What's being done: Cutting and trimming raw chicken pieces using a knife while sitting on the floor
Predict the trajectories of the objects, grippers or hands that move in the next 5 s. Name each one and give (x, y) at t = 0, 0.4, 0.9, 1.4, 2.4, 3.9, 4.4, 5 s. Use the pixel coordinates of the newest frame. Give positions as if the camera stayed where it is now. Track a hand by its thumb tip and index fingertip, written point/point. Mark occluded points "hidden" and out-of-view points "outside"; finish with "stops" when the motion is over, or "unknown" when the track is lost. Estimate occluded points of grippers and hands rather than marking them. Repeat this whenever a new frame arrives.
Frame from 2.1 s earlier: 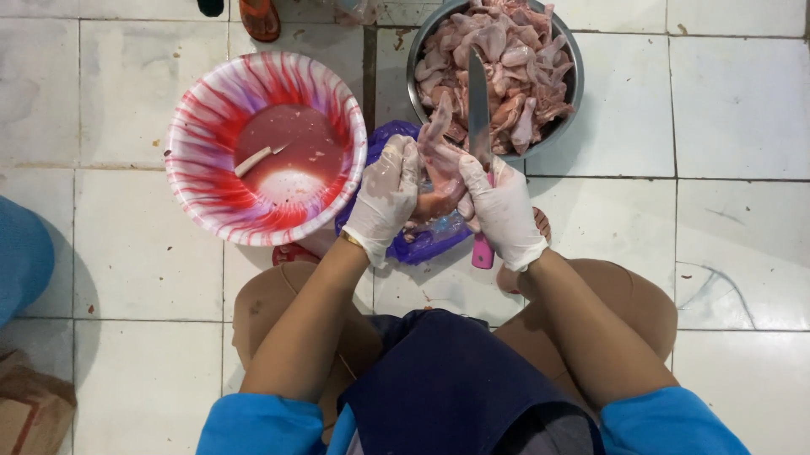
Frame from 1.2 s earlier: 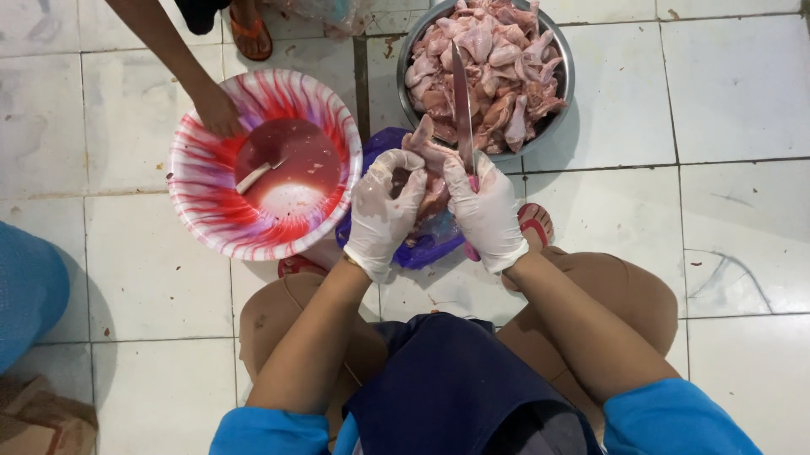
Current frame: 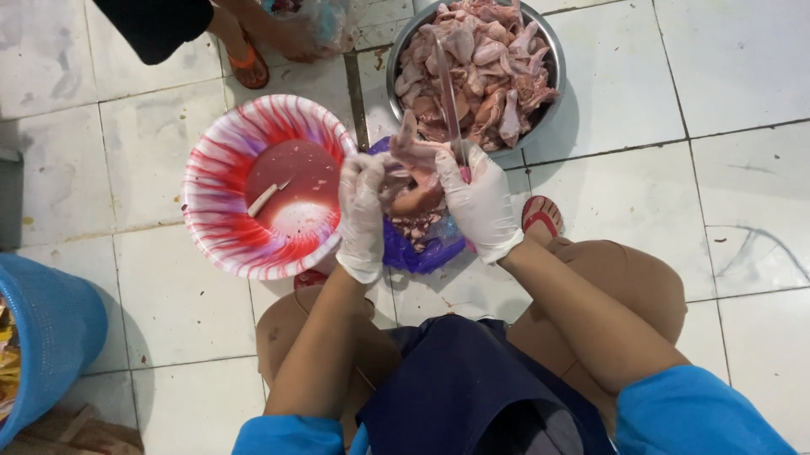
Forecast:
knife with pink handle: (454, 133) (446, 154) (415, 144) (480, 141) (423, 147) (441, 162) (458, 147) (462, 142)
raw chicken wing: (418, 167) (409, 193) (426, 209) (427, 208) (426, 210) (412, 189) (426, 178) (427, 173)
left hand: (384, 161)/(383, 163) (401, 165)/(385, 153) (411, 180)/(409, 166) (412, 178)/(418, 172) (412, 176)/(418, 174) (323, 150)/(352, 167) (419, 170)/(410, 162) (449, 210)/(432, 181)
right hand: (434, 157)/(439, 155) (410, 175)/(420, 154) (422, 174)/(429, 157) (460, 150)/(456, 142) (439, 175)/(446, 164) (428, 197)/(429, 191) (439, 168)/(439, 175) (443, 170)/(441, 167)

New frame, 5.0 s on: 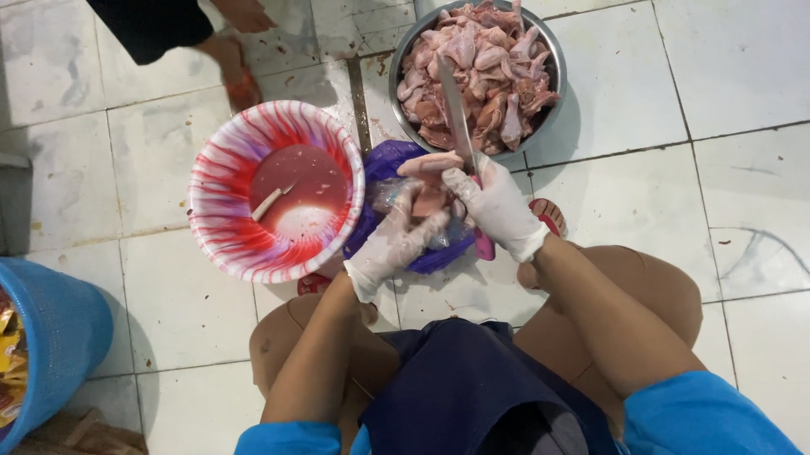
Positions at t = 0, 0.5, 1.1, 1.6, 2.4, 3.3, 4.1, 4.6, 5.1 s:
knife with pink handle: (464, 147) (515, 88) (522, 147) (442, 184) (539, 167) (565, 159) (610, 169) (578, 168) (547, 168)
raw chicken wing: (430, 177) (461, 93) hidden hidden hidden hidden hidden hidden hidden
left hand: (452, 214)/(435, 185) (411, 233)/(395, 221) (417, 226)/(403, 218) (406, 224)/(398, 203) (422, 223)/(419, 208) (455, 227)/(452, 216) (475, 209)/(474, 200) (468, 193)/(464, 186) (470, 174)/(462, 170)
right hand: (446, 174)/(444, 171) (496, 87)/(495, 90) (503, 110)/(513, 102) (453, 210)/(447, 156) (533, 165)/(533, 159) (563, 151)/(558, 156) (600, 153)/(591, 162) (559, 161)/(566, 171) (528, 163)/(527, 171)

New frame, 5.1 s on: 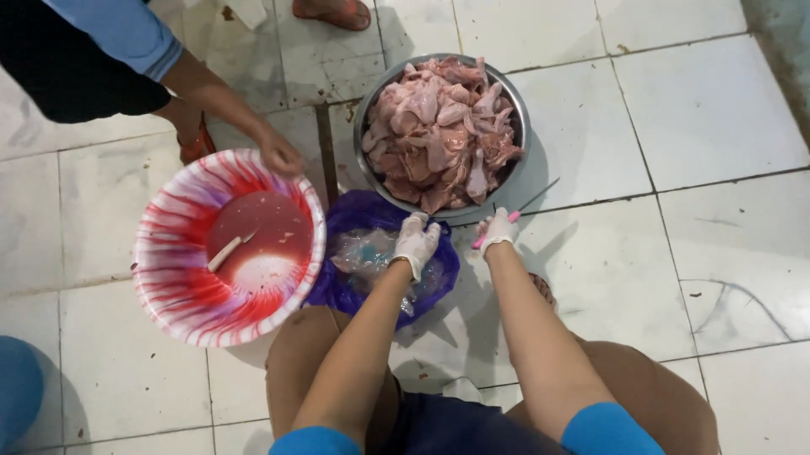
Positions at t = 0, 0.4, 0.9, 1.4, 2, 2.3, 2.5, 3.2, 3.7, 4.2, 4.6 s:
knife with pink handle: (516, 212) (476, 211) (400, 233) (397, 245) (443, 231) (425, 223) (403, 208) (383, 233) stops
left hand: (437, 223)/(429, 217) (466, 218)/(453, 202) (476, 247)/(468, 220) (460, 251)/(447, 216) (428, 229)/(412, 194) (428, 213)/(407, 187) (430, 189)/(399, 181) (423, 196)/(405, 193) (429, 201)/(412, 199) (437, 204)/(415, 202) (435, 207)/(413, 208)
right hand: (498, 208)/(498, 215) (502, 208)/(496, 222) (493, 259)/(481, 263) (451, 269)/(440, 265) (436, 245)/(428, 213) (439, 248)/(433, 212) (429, 247)/(424, 209) (424, 273)/(425, 254) (417, 272)/(420, 255) stops

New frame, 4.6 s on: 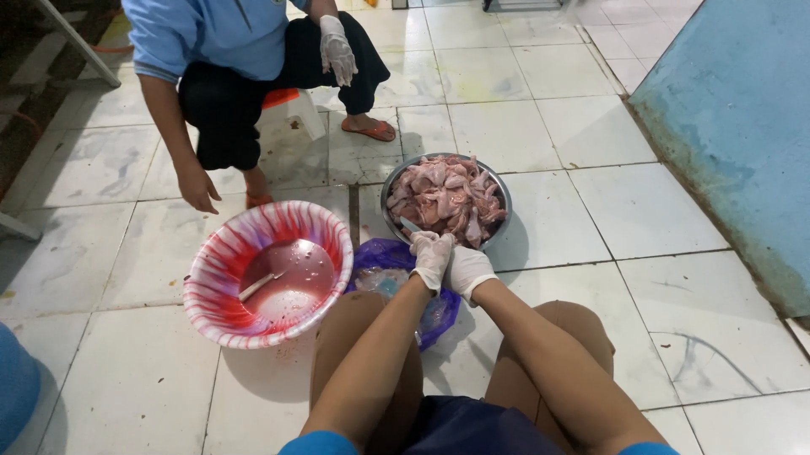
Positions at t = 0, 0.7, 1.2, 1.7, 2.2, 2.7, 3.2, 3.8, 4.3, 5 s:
knife with pink handle: (415, 230) (410, 232) (412, 231) (416, 232) (435, 254) (440, 262) hidden hidden hidden hidden
left hand: (448, 237)/(431, 238) (446, 247)/(444, 242) (454, 235)/(433, 237) (456, 236)/(434, 238) (424, 217)/(398, 195) (440, 224)/(414, 215) (442, 225)/(419, 219) (443, 226)/(422, 222) stops
right hand: (437, 255)/(440, 253) (431, 259)/(435, 256) (432, 261)/(436, 258) (435, 261)/(440, 259) (435, 260)/(435, 252) (437, 261)/(438, 258) (439, 262)/(441, 260) (438, 263)/(444, 263) stops

